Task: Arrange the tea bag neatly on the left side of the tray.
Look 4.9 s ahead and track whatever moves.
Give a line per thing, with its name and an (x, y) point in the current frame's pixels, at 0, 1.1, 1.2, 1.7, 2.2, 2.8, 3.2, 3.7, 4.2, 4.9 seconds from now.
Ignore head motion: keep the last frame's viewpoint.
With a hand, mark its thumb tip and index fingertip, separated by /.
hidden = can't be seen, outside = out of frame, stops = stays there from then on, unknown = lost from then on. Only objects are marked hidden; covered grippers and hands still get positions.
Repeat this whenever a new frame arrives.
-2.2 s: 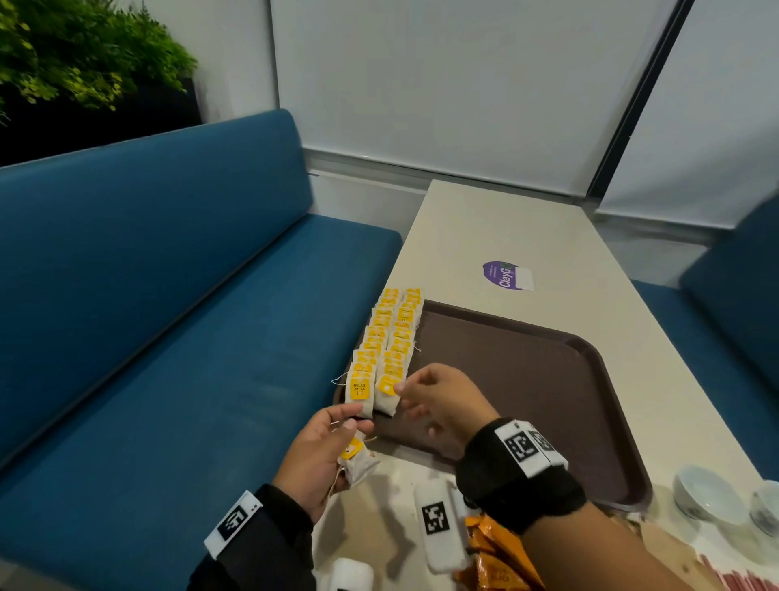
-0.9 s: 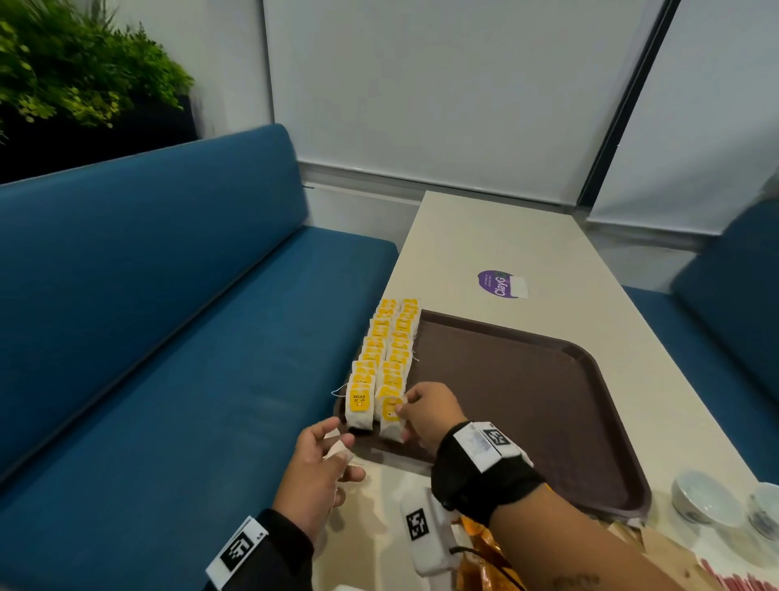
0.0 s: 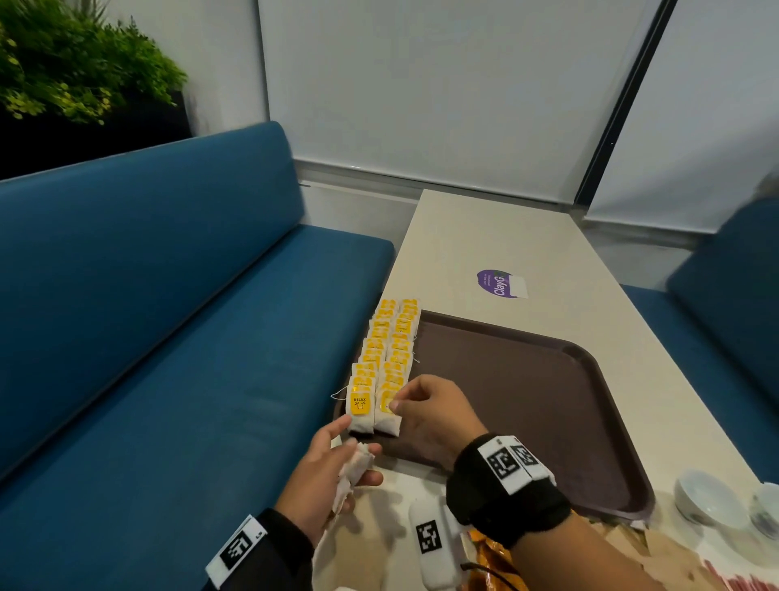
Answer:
white tea bag with yellow tag: (354, 468) (390, 467) (388, 463) (378, 471) (391, 414) (385, 422) stops
white tea bag with yellow tag: hidden hidden hidden hidden hidden (323, 482) (364, 480) (383, 465) (376, 405) (365, 414)
left hand: (356, 437)/(358, 416) (384, 465)/(383, 462) (394, 466)/(388, 459) (385, 457)/(383, 450) (342, 462)/(344, 427) (333, 460)/(340, 409) (367, 453)/(370, 399) (374, 469)/(372, 446) (339, 422)/(354, 408) (342, 438)/(368, 427)
right hand: (388, 403)/(395, 400) (419, 473)/(410, 453) (411, 452)/(407, 454) (383, 470)/(394, 471) (395, 397)/(398, 400) (369, 424)/(384, 414) (357, 470)/(381, 459) (404, 445)/(387, 444) (371, 405)/(379, 403) (376, 413)/(378, 394)

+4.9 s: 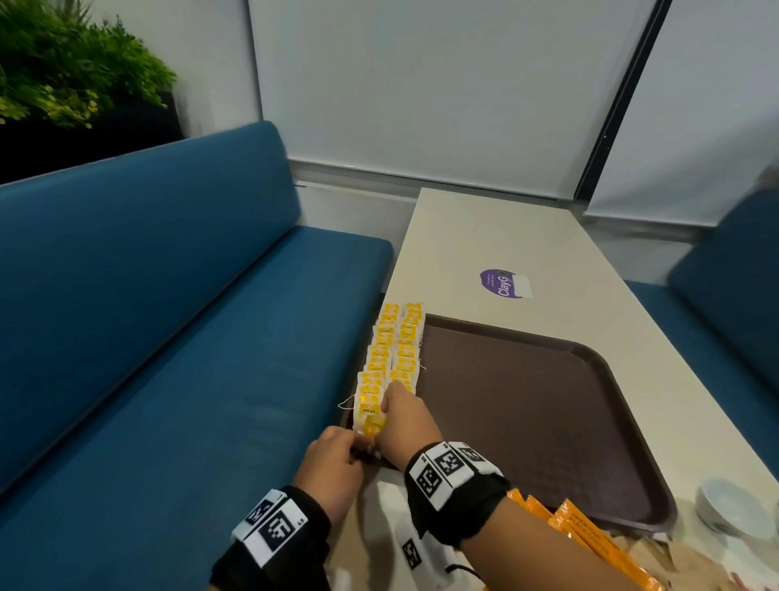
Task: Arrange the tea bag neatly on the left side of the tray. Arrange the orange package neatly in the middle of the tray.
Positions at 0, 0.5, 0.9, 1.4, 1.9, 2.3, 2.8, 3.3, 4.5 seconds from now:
bunch of orange stick packets: hidden hidden (535, 567) outside outside outside outside outside (506, 514)
left hand: (349, 453)/(376, 441) (371, 457)/(379, 441) (434, 484)/(433, 448) outside/(560, 542) outside/(574, 580) outside/(559, 560) outside outside/(486, 583) (521, 518)/(535, 530)
right hand: (384, 426)/(386, 406) (390, 455)/(384, 431) (487, 441)/(497, 419) outside/(598, 522) outside outside outside outside/(519, 532) (563, 488)/(572, 478)

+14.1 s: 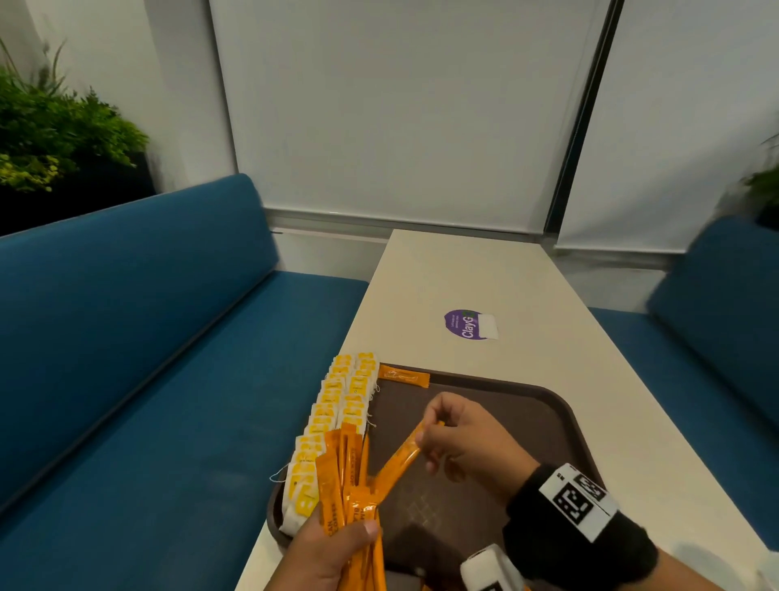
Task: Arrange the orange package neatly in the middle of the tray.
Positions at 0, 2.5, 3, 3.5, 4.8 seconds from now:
bunch of orange stick packets: (349, 500) hidden (328, 484) (322, 504) hidden
orange stick packet: (398, 464) hidden (403, 380) stops

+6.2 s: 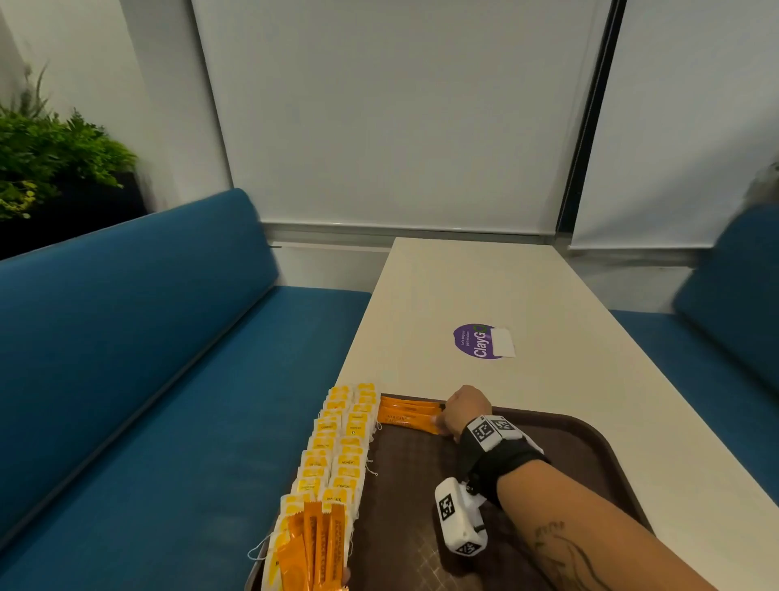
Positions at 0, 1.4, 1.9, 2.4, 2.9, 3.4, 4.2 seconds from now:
bunch of orange stick packets: hidden (302, 589) (309, 575) (316, 563) (321, 553) (324, 584) outside
orange stick packet: hidden (410, 491) (408, 462) (407, 442) (406, 426) stops

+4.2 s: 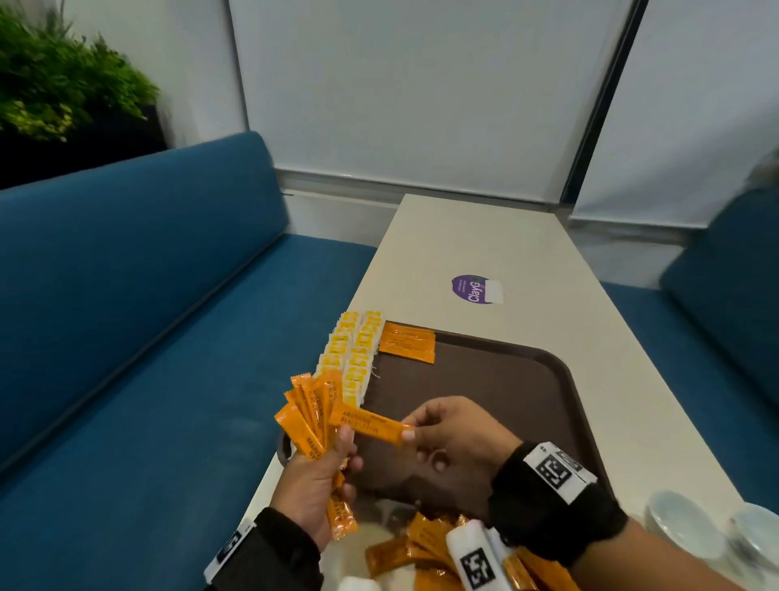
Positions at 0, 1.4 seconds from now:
bunch of orange stick packets: (318, 433) (336, 413)
orange stick packet: (369, 423) (400, 355)
right hand: (404, 437)/(403, 435) (414, 358)/(431, 354)

